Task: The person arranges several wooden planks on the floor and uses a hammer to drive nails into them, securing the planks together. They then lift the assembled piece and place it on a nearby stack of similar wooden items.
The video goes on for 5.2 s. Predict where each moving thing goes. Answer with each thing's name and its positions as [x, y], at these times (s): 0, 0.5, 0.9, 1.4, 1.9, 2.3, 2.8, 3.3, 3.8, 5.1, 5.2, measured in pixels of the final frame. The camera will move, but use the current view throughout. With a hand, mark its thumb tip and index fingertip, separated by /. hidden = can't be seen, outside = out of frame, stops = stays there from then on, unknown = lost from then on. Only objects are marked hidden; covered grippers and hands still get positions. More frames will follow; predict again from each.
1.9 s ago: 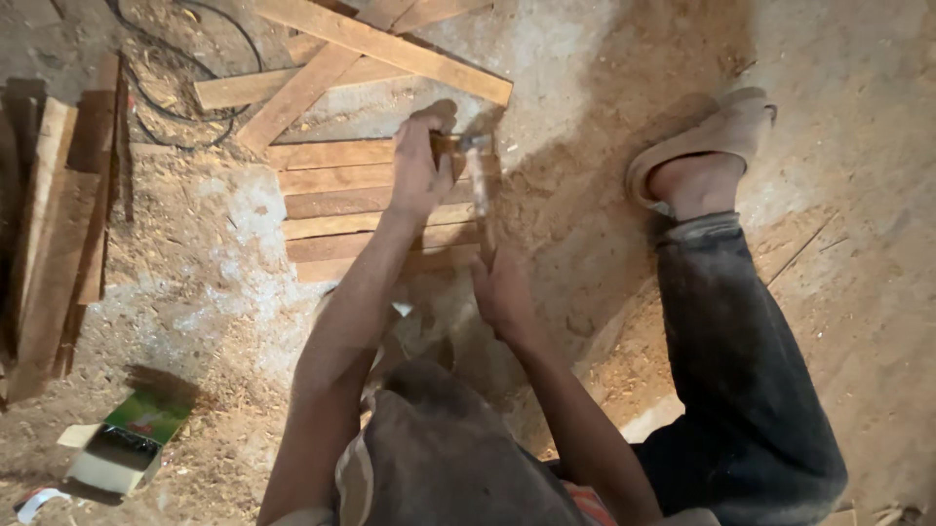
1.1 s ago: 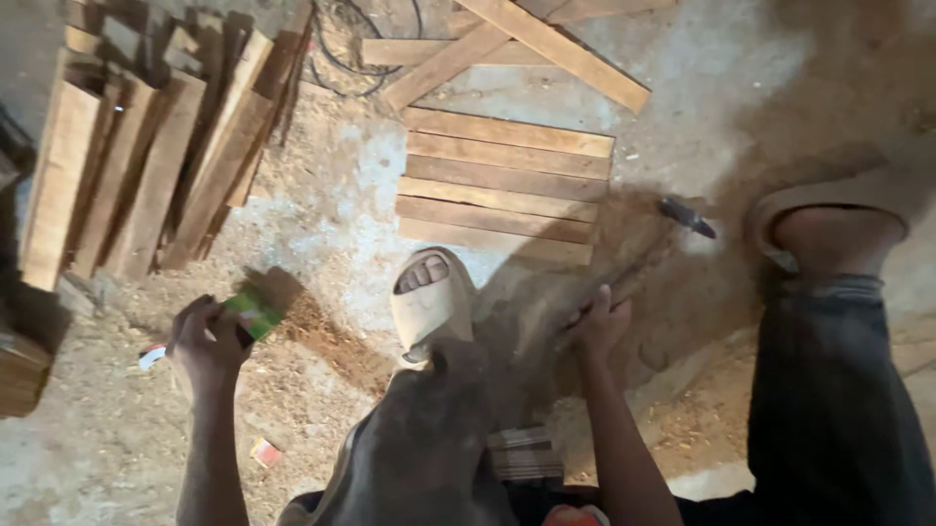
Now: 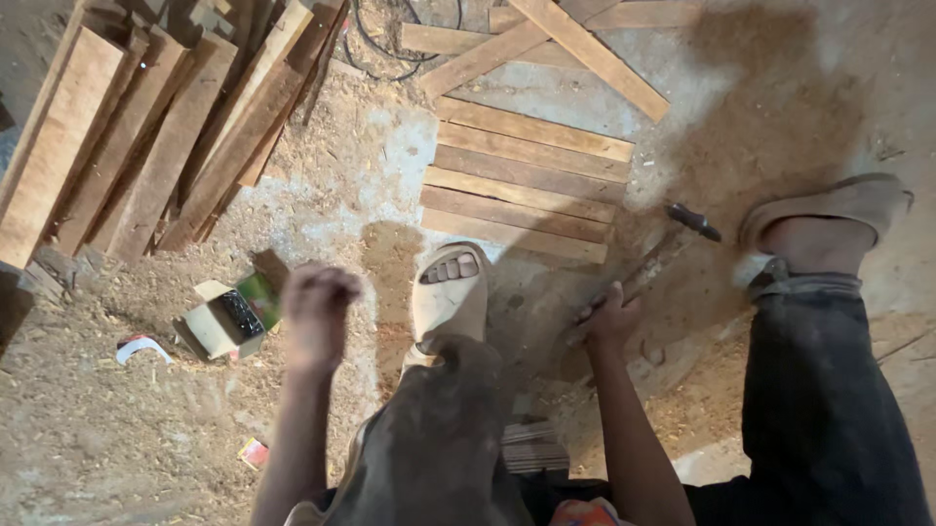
hammer with wooden handle: [646, 266] [649, 260] [537, 271] [478, 260] [494, 259] [524, 268] stops
left hand: [331, 277]/[332, 276] [437, 247]/[437, 243] [440, 225]/[438, 209] [435, 228]/[428, 208] [379, 219]/[377, 216] [402, 253]/[402, 241] [419, 249]/[422, 242] [423, 244]/[432, 250] [416, 241]/[424, 260] [426, 239]/[431, 238] [424, 237]/[430, 240]
right hand: [616, 284]/[613, 291] [616, 283]/[610, 291] [528, 322]/[541, 320] [489, 326]/[503, 304] [497, 320]/[507, 309] [511, 311]/[520, 304] stops

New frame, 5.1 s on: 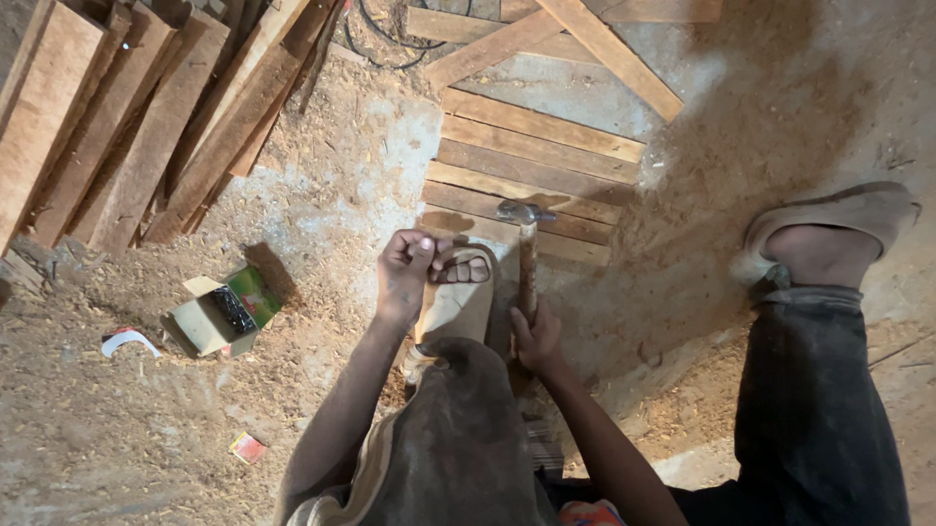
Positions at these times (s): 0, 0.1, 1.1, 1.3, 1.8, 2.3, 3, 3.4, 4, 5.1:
hammer with wooden handle: [526, 269] [526, 269] [526, 269] [526, 271] [490, 260] [487, 244] hidden hidden [823, 376] [494, 226]
left hand: [428, 241]/[433, 240] [426, 239]/[433, 242] [432, 207]/[438, 197] [442, 202]/[448, 188] [446, 207]/[438, 175] [403, 205]/[397, 187] [437, 234]/[440, 227] [451, 240]/[441, 238] [448, 190]/[440, 177] [448, 180]/[440, 147]
right hand: [514, 310]/[521, 309] [514, 310]/[521, 309] [515, 310]/[522, 310] [513, 314]/[523, 313] [491, 313]/[503, 297] [485, 305]/[502, 297] [739, 465]/[657, 487] [710, 464]/[656, 509] [659, 419]/[647, 384] [490, 288]/[503, 284]

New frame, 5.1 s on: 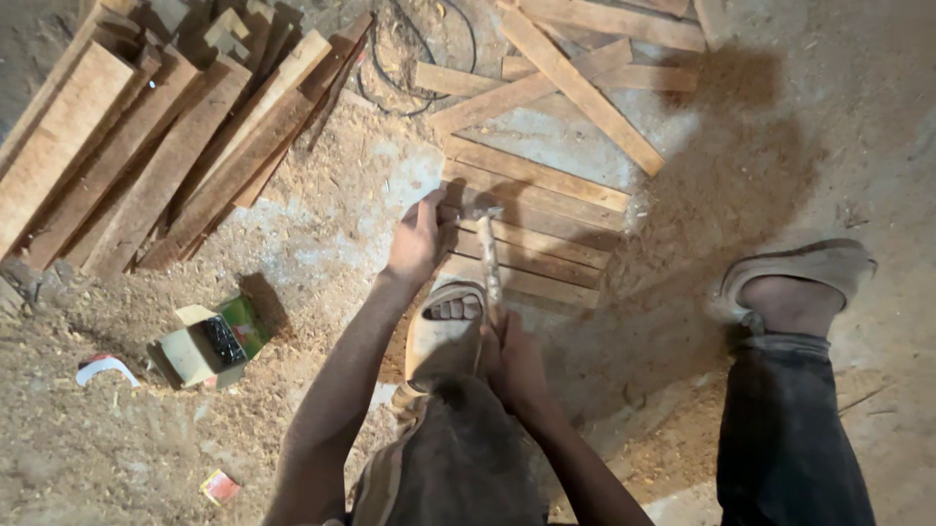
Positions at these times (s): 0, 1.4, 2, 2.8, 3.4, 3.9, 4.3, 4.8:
hammer with wooden handle: [490, 267] [515, 278] [522, 265] [502, 252] [516, 257] [516, 267] [520, 269] [511, 246]
left hand: [447, 222]/[441, 192] [434, 240]/[446, 237] [459, 206]/[459, 201] [453, 200]/[454, 173] [419, 214]/[421, 218] [397, 237]/[412, 234] [427, 217]/[428, 211] [470, 181]/[466, 165]
right hand: [484, 328]/[496, 324] [501, 322]/[513, 322] [504, 316]/[510, 313] [492, 308]/[505, 306] [495, 308]/[508, 309] [500, 318]/[512, 310] [503, 320]/[508, 317] [497, 296]/[505, 292]

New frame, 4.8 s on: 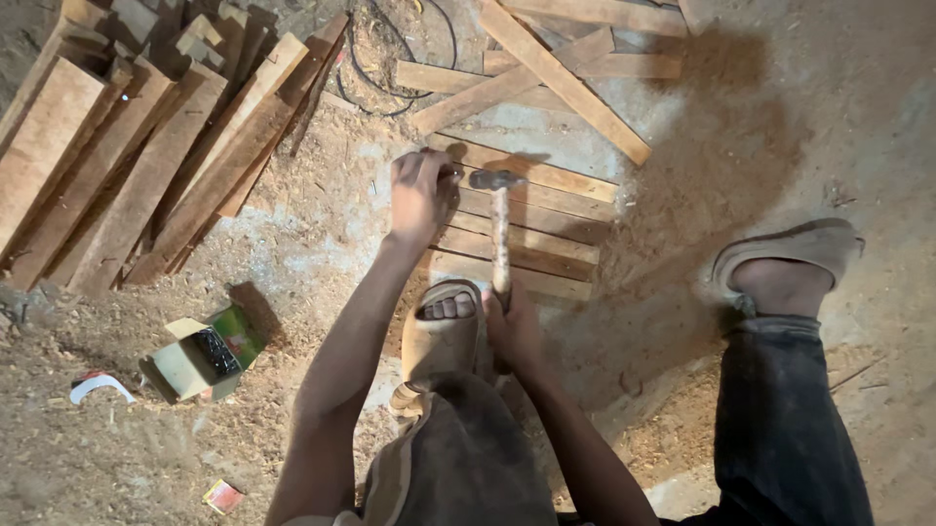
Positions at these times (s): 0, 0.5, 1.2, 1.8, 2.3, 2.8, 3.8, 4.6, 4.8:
hammer with wooden handle: [500, 243] [490, 236] [530, 233] [511, 222] [489, 216] [507, 214] [627, 307] stops
set of wooden slats with nails: [515, 216] [515, 216] [515, 216] [515, 216] [515, 216] [515, 216] [514, 261] [142, 116] [14, 116]
left hand: [455, 178]/[450, 163] [449, 179]/[448, 156] [373, 183]/[368, 177] [457, 155]/[462, 148] [455, 150]/[455, 129] [440, 156]/[433, 115] [491, 273]/[492, 243] [109, 214]/[96, 202] [120, 213]/outside
right hand: [488, 293]/[497, 288] [483, 284]/[496, 279] [506, 286]/[514, 283] [494, 275]/[501, 274] [478, 263]/[493, 253] [489, 262]/[504, 263] [602, 304]/[587, 309] stops

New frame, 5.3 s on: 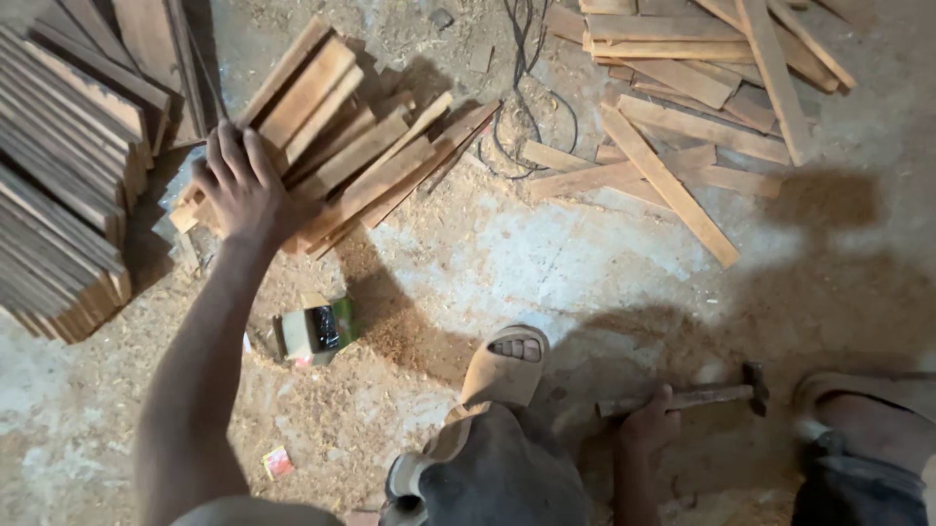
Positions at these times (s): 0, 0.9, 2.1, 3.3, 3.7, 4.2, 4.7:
hammer with wooden handle: [690, 397] [741, 401] [754, 400] [741, 389] stops
set of wooden slats with nails: [285, 124] [317, 159] stops
orange-tan wooden slat: [668, 186] [668, 186] [672, 253] [606, 325] [609, 323] [580, 331] [580, 331]
grey-brown wooden slat: [619, 172] [619, 172] [661, 223] [610, 263] [610, 263] [642, 231] [627, 303]
yellowish wooden slat: [600, 177] [600, 177] [600, 177] [600, 177] [600, 177] [603, 212] [599, 271]
dark brown wooden slat: [693, 172] [693, 172] [755, 244] [669, 298] [665, 286] [655, 288] [680, 373]
pale wooden slat: [703, 129] [703, 129] [726, 216] [634, 260] [634, 260] [628, 263] [602, 337]
left hand: [334, 208]/[245, 134] [513, 249]/[513, 187] [676, 230]/[681, 195] [573, 340]/[588, 310] [542, 308]/[537, 260] [589, 258]/[594, 220] [581, 349]/[598, 316]
right hand: [667, 388]/[652, 395] [679, 396]/[723, 414] [691, 396]/[732, 417] [653, 336]/[683, 317] [643, 327]/[664, 304] [622, 327]/[632, 312] [641, 316]/[661, 292]

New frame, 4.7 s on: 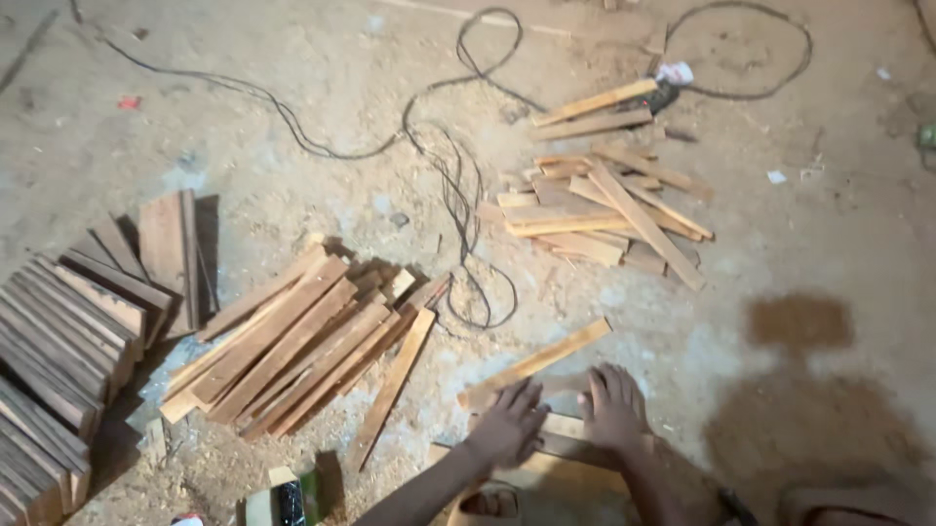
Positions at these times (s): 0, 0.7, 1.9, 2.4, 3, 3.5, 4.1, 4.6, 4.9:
orange-tan wooden slat: [526, 465] [526, 465] [526, 465] [526, 465] [525, 404] stops
grey-brown wooden slat: [548, 386] [539, 373] [551, 317] [536, 337] [544, 333] [547, 335] [540, 338] stops
yellowish wooden slat: [535, 361] [543, 331] [542, 308] [528, 335] stops
dark brown wooden slat: [548, 446] [548, 446] [535, 348] [539, 344] [557, 334] [560, 336] [552, 340] [549, 332] [546, 329]
pale wooden slat: [553, 424] [532, 385] [540, 351] [527, 373] [533, 366] [536, 370] [532, 371] stops
left hand: [537, 441]/[544, 404] [508, 339]/[517, 310] [510, 322]/[508, 290] [502, 358]/[509, 327] [503, 374]/[491, 333] [505, 376]/[490, 339] [515, 376]/[489, 335] [508, 366]/[482, 334] [482, 355]/[459, 319]
right hand: [583, 394]/[593, 368] [579, 379]/[585, 363] [564, 406]/[580, 372] [577, 409]/[591, 381] [583, 378]/[603, 355] [580, 371]/[592, 351] [572, 380]/[592, 347] [593, 369]/[604, 342] [597, 367]/[614, 341]

